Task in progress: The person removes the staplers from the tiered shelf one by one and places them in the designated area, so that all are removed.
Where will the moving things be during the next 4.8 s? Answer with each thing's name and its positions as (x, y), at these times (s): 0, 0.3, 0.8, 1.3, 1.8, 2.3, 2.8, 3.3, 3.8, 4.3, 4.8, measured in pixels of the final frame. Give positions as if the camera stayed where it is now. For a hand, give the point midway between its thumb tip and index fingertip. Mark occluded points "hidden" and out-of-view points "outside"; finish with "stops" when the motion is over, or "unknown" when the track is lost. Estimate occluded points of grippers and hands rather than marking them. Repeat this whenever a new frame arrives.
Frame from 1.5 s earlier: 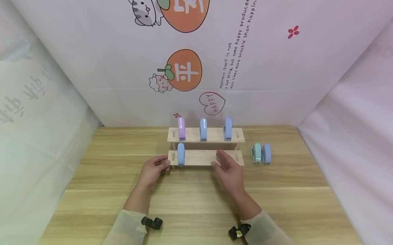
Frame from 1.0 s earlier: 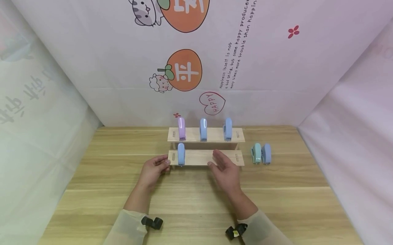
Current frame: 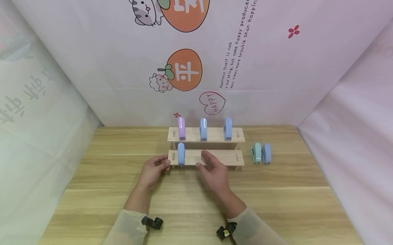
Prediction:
light blue stapler: (181, 154) (181, 154) (181, 154) (181, 154) (181, 154) (181, 154) (181, 153) (182, 153) (184, 154) (187, 153) (192, 154)
right hand: (203, 157) (201, 158) (196, 158) (191, 157) (187, 155) (185, 152) (184, 152) (186, 152) (186, 152) (190, 152) (196, 153)

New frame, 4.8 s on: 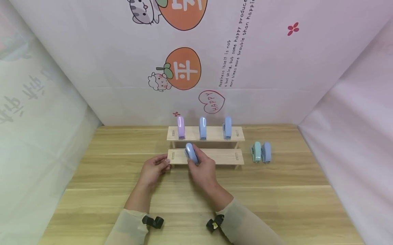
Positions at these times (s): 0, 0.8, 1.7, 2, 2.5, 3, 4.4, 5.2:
light blue stapler: (192, 153) (200, 152) (209, 152) (213, 153) (217, 152) (223, 152) (237, 153) (244, 154)
right hand: (195, 152) (203, 151) (213, 150) (216, 151) (221, 151) (228, 150) (242, 153) (249, 153)

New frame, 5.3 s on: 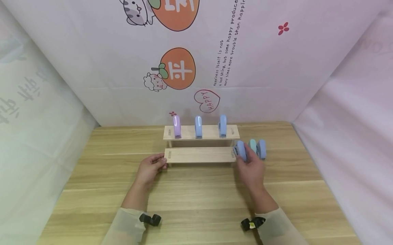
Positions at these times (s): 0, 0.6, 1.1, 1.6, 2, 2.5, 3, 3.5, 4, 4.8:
light blue stapler: (241, 151) (247, 150) (253, 150) (259, 150) (264, 150) (271, 151) (275, 151) stops
right hand: (245, 150) (251, 149) (258, 150) (262, 149) (268, 149) (276, 150) (280, 150) (281, 148) (281, 147) (279, 146)

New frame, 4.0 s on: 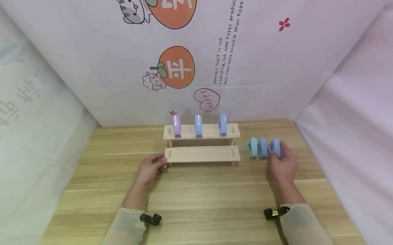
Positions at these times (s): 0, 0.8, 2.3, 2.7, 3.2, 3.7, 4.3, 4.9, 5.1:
right hand: (282, 146) (280, 144) (281, 144) (283, 141) (274, 137) (265, 134) (257, 132) (247, 131) (244, 130)

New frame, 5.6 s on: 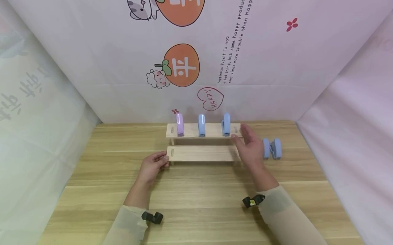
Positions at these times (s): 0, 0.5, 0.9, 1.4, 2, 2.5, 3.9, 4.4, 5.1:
light blue stapler: (227, 124) (227, 124) (227, 124) (227, 124) (227, 124) (226, 124) (230, 125) (237, 127) (247, 131)
right hand: (241, 129) (238, 128) (235, 127) (232, 125) (229, 124) (229, 124) (235, 126) (241, 128) (250, 133)

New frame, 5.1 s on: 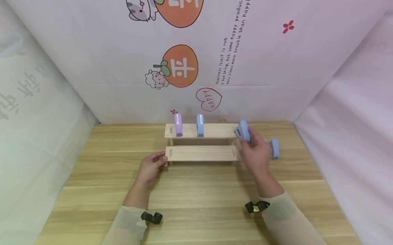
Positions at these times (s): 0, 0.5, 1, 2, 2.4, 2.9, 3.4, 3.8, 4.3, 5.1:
light blue stapler: (244, 131) (251, 136) (254, 140) (257, 149) (257, 155) (258, 159) (259, 162) stops
right hand: (248, 133) (255, 137) (258, 141) (262, 151) (262, 157) (264, 160) (264, 164) (264, 166) stops

